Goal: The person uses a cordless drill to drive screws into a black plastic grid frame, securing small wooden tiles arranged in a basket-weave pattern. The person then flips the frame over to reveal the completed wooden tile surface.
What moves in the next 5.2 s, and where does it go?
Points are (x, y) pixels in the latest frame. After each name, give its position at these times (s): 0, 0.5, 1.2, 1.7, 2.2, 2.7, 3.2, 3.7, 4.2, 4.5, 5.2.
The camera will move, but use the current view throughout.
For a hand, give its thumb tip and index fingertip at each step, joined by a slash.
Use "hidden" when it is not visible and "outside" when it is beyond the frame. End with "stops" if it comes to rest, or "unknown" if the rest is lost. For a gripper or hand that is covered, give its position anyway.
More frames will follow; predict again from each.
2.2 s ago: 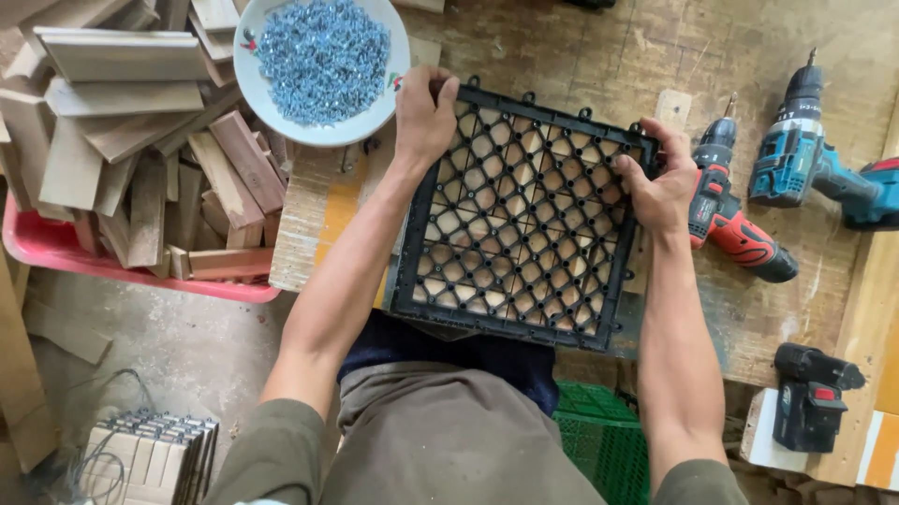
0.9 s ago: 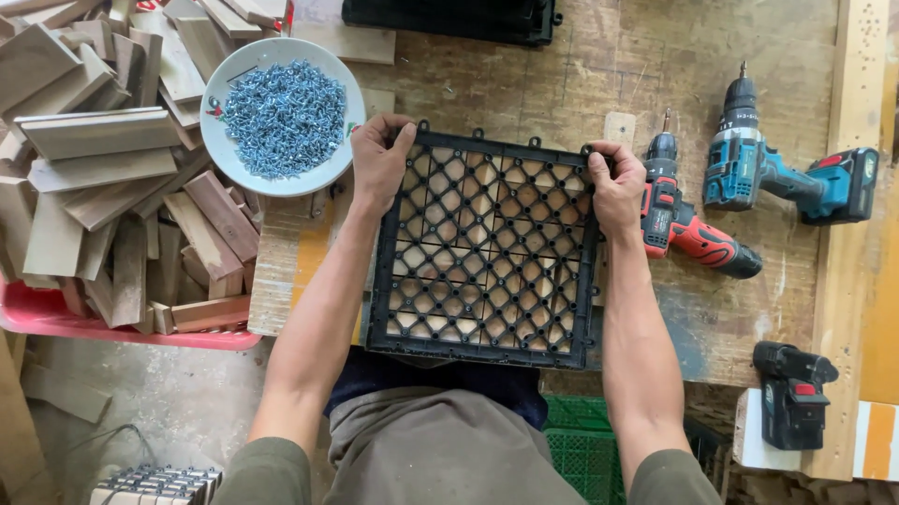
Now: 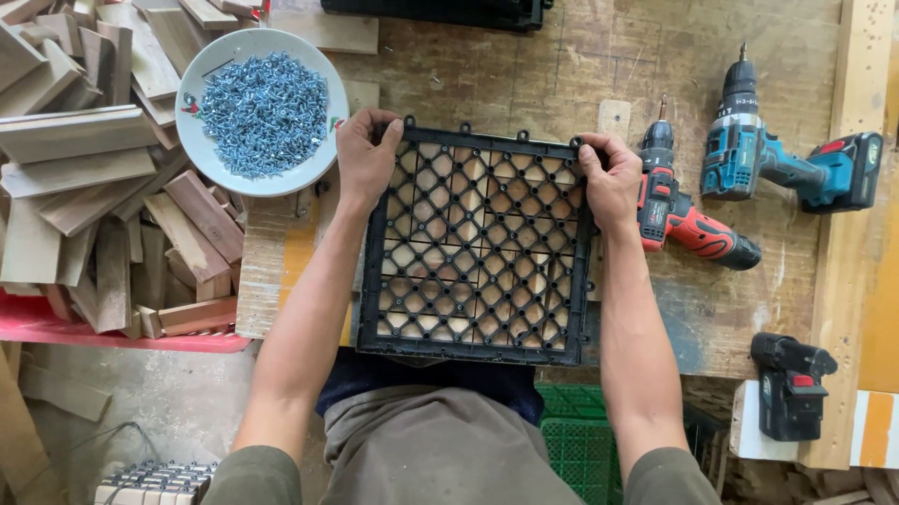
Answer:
red and black cordless drill: (674, 213) (674, 213) (674, 213) (674, 213) (674, 213) (673, 211) (735, 249) (681, 305) (696, 317) (694, 316) (711, 316)
small metal screw: hidden hidden hidden hidden hidden hidden hidden (528, 212) (553, 222) (556, 232) (565, 234)
left hand: (395, 121)/(398, 117) (384, 217)/(371, 182) (378, 220)/(370, 227) (373, 218)/(374, 227) (385, 220)/(355, 194) (305, 127)/(303, 126) (270, 108)/(269, 101) (517, 205)/(522, 206) (546, 213)/(554, 222) (546, 215)/(560, 230) (557, 220)/(562, 231)
right hand: (583, 144)/(579, 135) (592, 196)/(605, 159) (586, 246)/(589, 259) (590, 248)/(593, 248) (598, 260)/(610, 237) (671, 229)/(680, 178) (699, 271)/(717, 267) (665, 335)/(674, 308) (679, 350)/(692, 332) (677, 348)/(688, 329) (690, 348)/(698, 334)

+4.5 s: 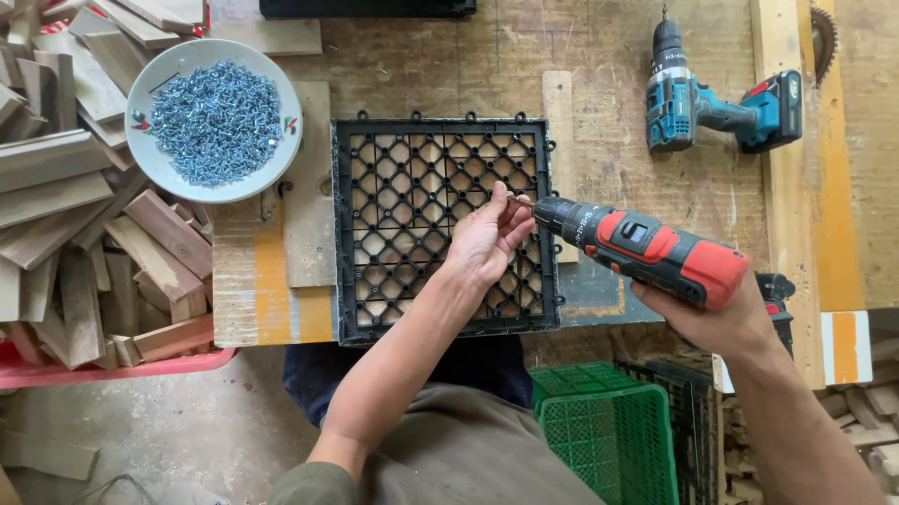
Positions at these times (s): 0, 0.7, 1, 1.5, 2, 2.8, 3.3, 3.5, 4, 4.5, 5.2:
red and black cordless drill: (649, 252) (665, 250) (655, 248) (657, 245) (666, 243) (654, 188) (627, 172) (624, 174) (637, 199) (633, 203) (625, 198)
small metal screw: (514, 198) (523, 198) (518, 201) (512, 197) (531, 176) (537, 201) hidden hidden hidden hidden hidden
left hand: (502, 183)/(518, 196) (514, 186)/(520, 196) (511, 188)/(517, 196) (505, 186)/(519, 197) (529, 171)/(536, 185) (503, 206)/(518, 168) (502, 207)/(516, 169) (500, 207)/(516, 169) (501, 208)/(516, 169) (348, 167)/(321, 140) (344, 229)/(341, 221)
right hand: (638, 285)/(646, 266) (651, 283)/(657, 269) (643, 282)/(649, 266) (640, 278)/(643, 261) (648, 272)/(656, 251) (658, 229)/(672, 219) (633, 208)/(632, 187) (630, 208)/(621, 179) (661, 217)/(633, 188) (633, 210)/(644, 167) (540, 235)/(556, 216)

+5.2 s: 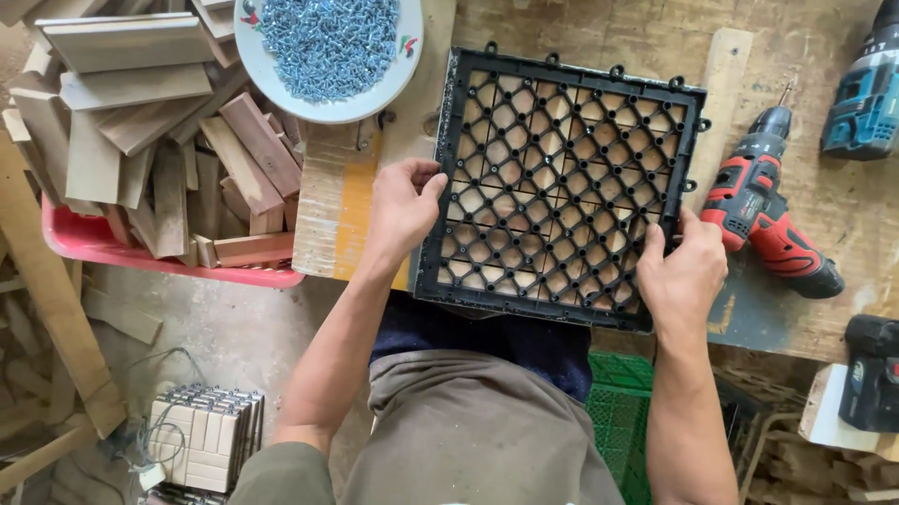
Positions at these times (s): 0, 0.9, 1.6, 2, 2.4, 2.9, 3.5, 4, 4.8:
left hand: (444, 178)/(441, 168) (439, 165)/(450, 182) (440, 156)/(451, 186) (448, 158)/(453, 182) (484, 176)/(448, 156) (482, 132)/(435, 139) (576, 134)/(515, 68) (718, 111)/(674, 82) (704, 231)/(676, 215)
right hand: (656, 230)/(682, 212) (645, 229)/(683, 213) (643, 232)/(676, 214) (646, 236)/(682, 212) (653, 210)/(688, 204) (623, 214)/(674, 203) (671, 215)/(710, 191) (627, 233)/(673, 238) (633, 248)/(671, 244)

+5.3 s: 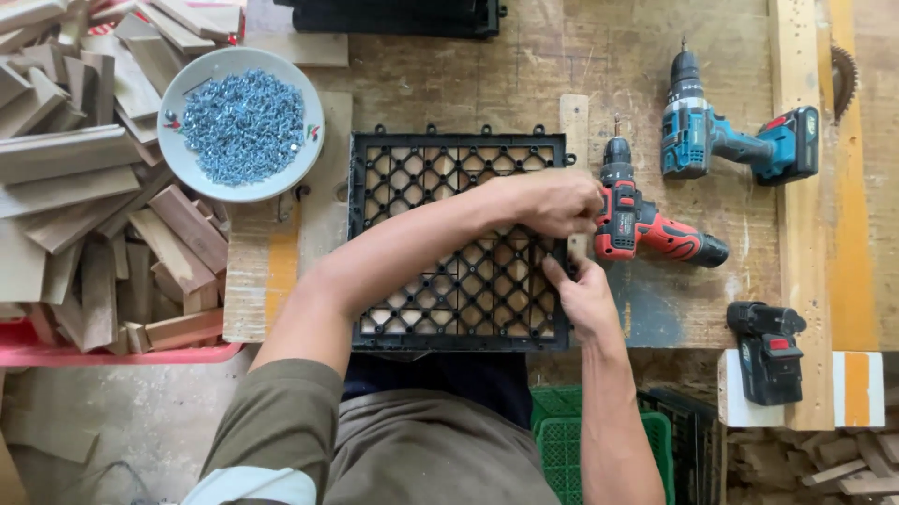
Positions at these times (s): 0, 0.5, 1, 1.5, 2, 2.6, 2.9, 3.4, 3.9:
black plastic grid frame with wooden tiles: (458, 240) (464, 237) (465, 190) stops
left hand: (590, 230)/(580, 219) (346, 220)/(335, 185) (332, 165)/(353, 136) (332, 168)/(352, 143) (331, 184)/(375, 174) (327, 183)/(373, 168) (326, 184)/(372, 167) (325, 185)/(370, 167) (339, 184)/(369, 199)
right hand: (541, 253)/(543, 260) (566, 254)/(562, 248) (560, 210)/(554, 200) (556, 211)/(552, 200) (557, 216)/(554, 202) (560, 215)/(556, 199) (562, 215)/(558, 197) (568, 217)/(559, 195) (561, 213)/(556, 198)

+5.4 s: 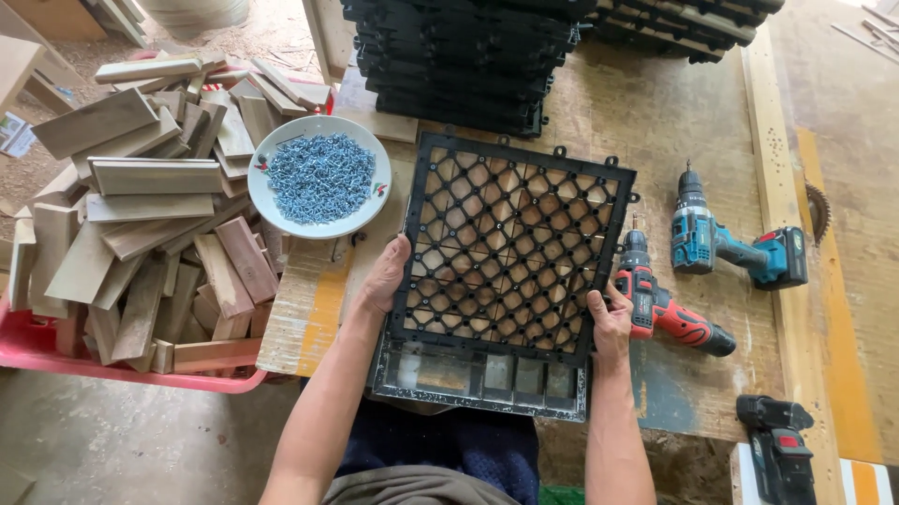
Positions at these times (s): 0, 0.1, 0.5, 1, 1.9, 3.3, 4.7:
black plastic grid frame with wooden tiles: (507, 250) (507, 251) (506, 253) (506, 250) (543, 216) (482, 296) (475, 291)
left hand: (405, 222)/(427, 243) (406, 220)/(428, 242) (402, 219)/(425, 243) (408, 224)/(422, 254) (420, 193)/(432, 213) (427, 240)/(401, 220) (533, 359)/(545, 295)
right hand: (588, 284)/(583, 271) (587, 284)/(583, 270) (590, 282)/(585, 272) (589, 282)/(585, 271) (613, 271)/(616, 258) (566, 313)/(569, 278) (510, 337)/(543, 288)

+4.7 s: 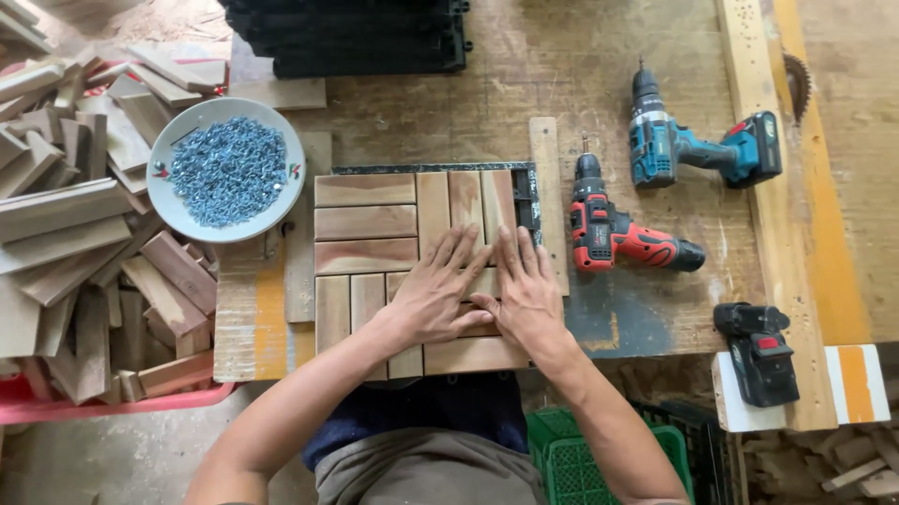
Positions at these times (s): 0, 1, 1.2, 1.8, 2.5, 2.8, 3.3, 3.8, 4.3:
black plastic grid frame with wooden tiles: (420, 272) (420, 272) (420, 272) (416, 267) (422, 287) (407, 318) (462, 224) (461, 235) (464, 247)
left hand: (491, 323)/(494, 254) (416, 341)/(370, 266) (413, 345)/(371, 265) (378, 328)/(315, 276) (335, 301)/(304, 280) (316, 308)/(310, 300) (365, 255)/(363, 236) (367, 268)/(371, 246) (361, 279)/(373, 257)
right hand: (468, 303)/(496, 245) (448, 241)/(487, 191) (390, 286)/(405, 226) (484, 296)/(526, 248) (548, 331)/(600, 263) (525, 365)/(516, 302) (586, 312)/(583, 281) (567, 331)/(562, 292) (585, 369)/(570, 311)

